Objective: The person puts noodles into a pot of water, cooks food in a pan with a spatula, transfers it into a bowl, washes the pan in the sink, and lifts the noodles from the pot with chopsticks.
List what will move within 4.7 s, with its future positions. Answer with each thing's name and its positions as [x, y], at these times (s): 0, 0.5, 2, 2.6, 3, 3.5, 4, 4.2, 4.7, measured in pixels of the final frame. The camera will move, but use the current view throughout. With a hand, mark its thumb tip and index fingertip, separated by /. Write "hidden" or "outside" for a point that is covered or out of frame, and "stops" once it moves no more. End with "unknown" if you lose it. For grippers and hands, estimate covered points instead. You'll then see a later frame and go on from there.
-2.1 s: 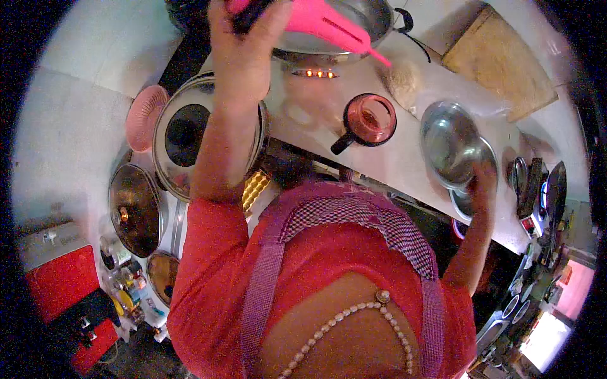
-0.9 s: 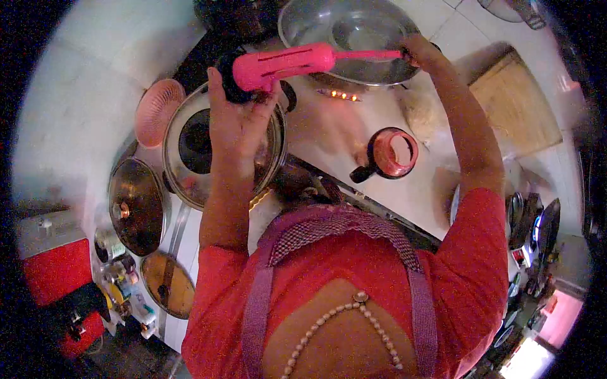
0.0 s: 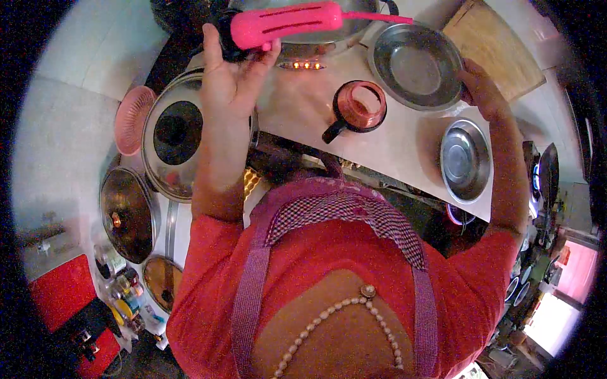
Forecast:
pink and black cup lid with infuser tube and straw: [277, 26] [286, 30] [265, 25] [262, 26] [260, 29] [240, 43] [225, 45] [237, 39] [249, 37]
small steel bowl: [416, 66] [420, 71] [436, 46] [422, 51] [414, 56] [417, 3] [406, 25] [400, 39] [400, 55]
left hand: [203, 29]/[241, 21] [214, 30]/[252, 25] [192, 39]/[228, 28] [191, 39]/[227, 26] [192, 45]/[223, 29] [166, 65]/[196, 42] [157, 69]/[179, 49] [164, 61]/[191, 41] [185, 49]/[207, 32]
right hand: [455, 69]/[449, 66] [458, 76]/[452, 70] [485, 49]/[477, 40] [473, 50]/[472, 35] [460, 58]/[456, 49] [458, 3]/[451, 1] [452, 28]/[451, 21] [447, 41]/[450, 28] [452, 69]/[455, 59]

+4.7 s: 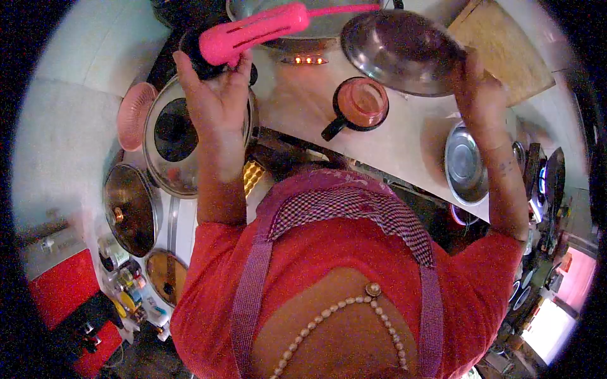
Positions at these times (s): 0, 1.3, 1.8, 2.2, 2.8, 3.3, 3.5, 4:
pink and black cup lid with infuser tube and straw: [245, 35] [369, 91] [369, 87] [361, 92] [303, 289] outside outside outside
translucent red mug with black handle: [359, 104] [359, 104] [348, 101] [335, 113] [308, 299] outside outside outside
small steel bowl: [404, 52] [411, 144] stops
left hand: [177, 53]/[200, 33] [341, 129]/[312, 87] [345, 127]/[341, 119] [337, 138]/[330, 124] [317, 304]/[311, 298] outside/[301, 378] outside [289, 378]/[288, 377]
right hand: [460, 68]/[463, 57] [405, 169]/[405, 170] [354, 102]/[360, 68] [373, 134]/[386, 96] [317, 306]/[279, 271] outside outside outside

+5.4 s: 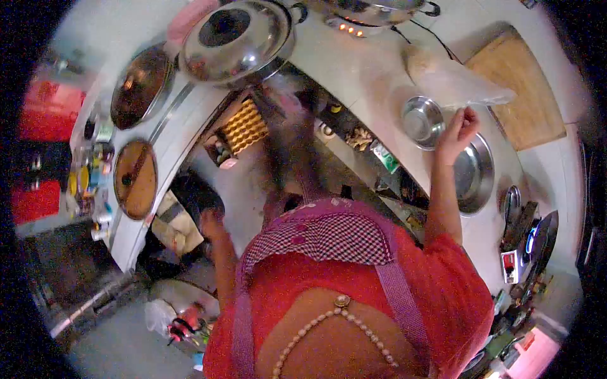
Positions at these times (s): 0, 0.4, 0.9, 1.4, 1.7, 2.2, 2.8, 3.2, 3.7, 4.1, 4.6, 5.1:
clear plastic bag of noodles: [451, 78] [451, 78] [457, 84] [433, 86] [437, 66] [435, 66] [440, 62] [435, 68] [436, 69] [436, 65] [429, 63] [435, 46]
handful of pale noodles: hidden hidden hidden hidden hidden hidden hidden [419, 85] [418, 76] [428, 79] [416, 80] [453, 49]
left hand: [217, 211]/[215, 210] [387, 68]/[386, 61] [448, 54]/[450, 53] [426, 31]/[428, 32] [427, 35]/[430, 38] [422, 35]/[429, 37] [428, 22]/[430, 22] [426, 34]/[427, 32] [420, 32]/[423, 34] [421, 30]/[421, 31] [418, 23]/[420, 26] outside
right hand: [458, 110]/[460, 106] [401, 129]/[403, 115] [447, 93]/[449, 81] [426, 73]/[425, 62] [424, 71]/[423, 61] [408, 64]/[407, 56] [428, 69]/[428, 61] [420, 76]/[420, 60] [432, 72]/[430, 57] [435, 62]/[436, 56] [417, 76]/[419, 65] [460, 45]/[456, 18]

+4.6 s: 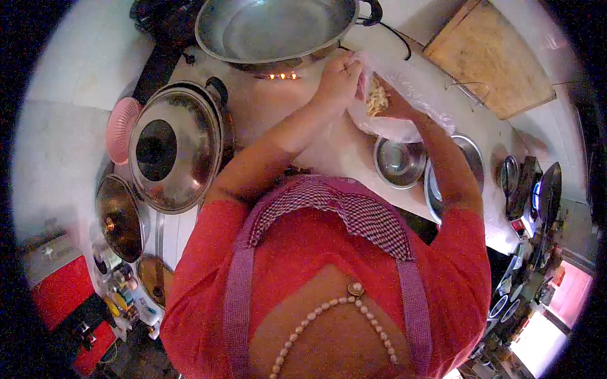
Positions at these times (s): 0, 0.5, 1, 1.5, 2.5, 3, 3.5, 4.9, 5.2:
clear plastic bag of noodles: [389, 104] [393, 88] [389, 86] [389, 86] [389, 86] [389, 86] [388, 96] [419, 76] [415, 88]
handful of pale noodles: [377, 98] [417, 79] outside outside outside [273, 34] stops
left hand: [362, 64]/[366, 64] [368, 13]/[372, 16] outside outside outside outside [384, 35]/[383, 36] [398, 30]/[398, 35] [400, 47]/[401, 53]
right hand: [378, 104]/[377, 89] [428, 91]/[417, 52] unknown

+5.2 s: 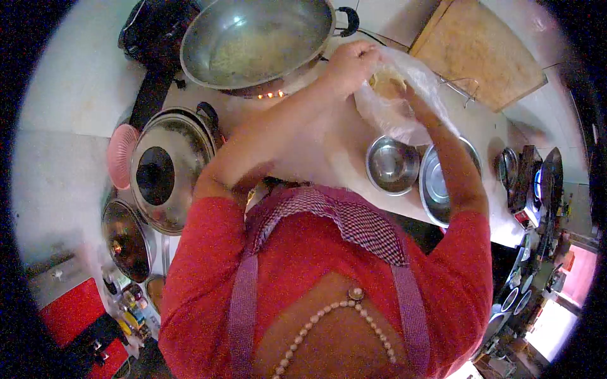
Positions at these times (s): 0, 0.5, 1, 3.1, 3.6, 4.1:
clear plastic bag of noodles: [398, 95] [396, 80] [397, 77] [383, 91] stops
handful of pale noodles: [387, 85] [392, 64] [428, 45] hidden hidden hidden
left hand: [377, 55]/[379, 61] [360, 24]/[368, 32] [358, 11]/[363, 21] unknown
right hand: [396, 100]/[397, 77] [396, 80]/[387, 64] [451, 39]/[438, 15] unknown

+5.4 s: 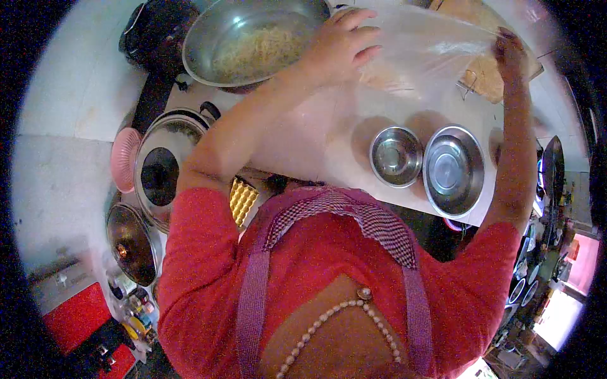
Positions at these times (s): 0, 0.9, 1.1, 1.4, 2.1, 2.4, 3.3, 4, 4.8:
clear plastic bag of noodles: [422, 55] [414, 73] [408, 79] [412, 89] stops
pair of dark chopsticks: hidden [510, 167] [510, 167] [510, 167] [516, 159] [559, 95] [294, 14] [291, 10] outside
left hand: [378, 52]/[379, 37] [368, 121]/[368, 112] [381, 150]/[379, 139] [376, 144]/[372, 134] [343, 167]/[339, 165] [346, 151]/[343, 144] [274, 152]/[274, 150] [275, 149]/[276, 148] [273, 139]/[276, 137]
right hand: [497, 36]/[496, 26] [471, 68]/[473, 64] [485, 98]/[483, 93] [502, 173]/[501, 164] [519, 160]/[517, 161] [586, 147]/[571, 131] [287, 3]/[290, 6] [274, 6]/[280, 10] outside

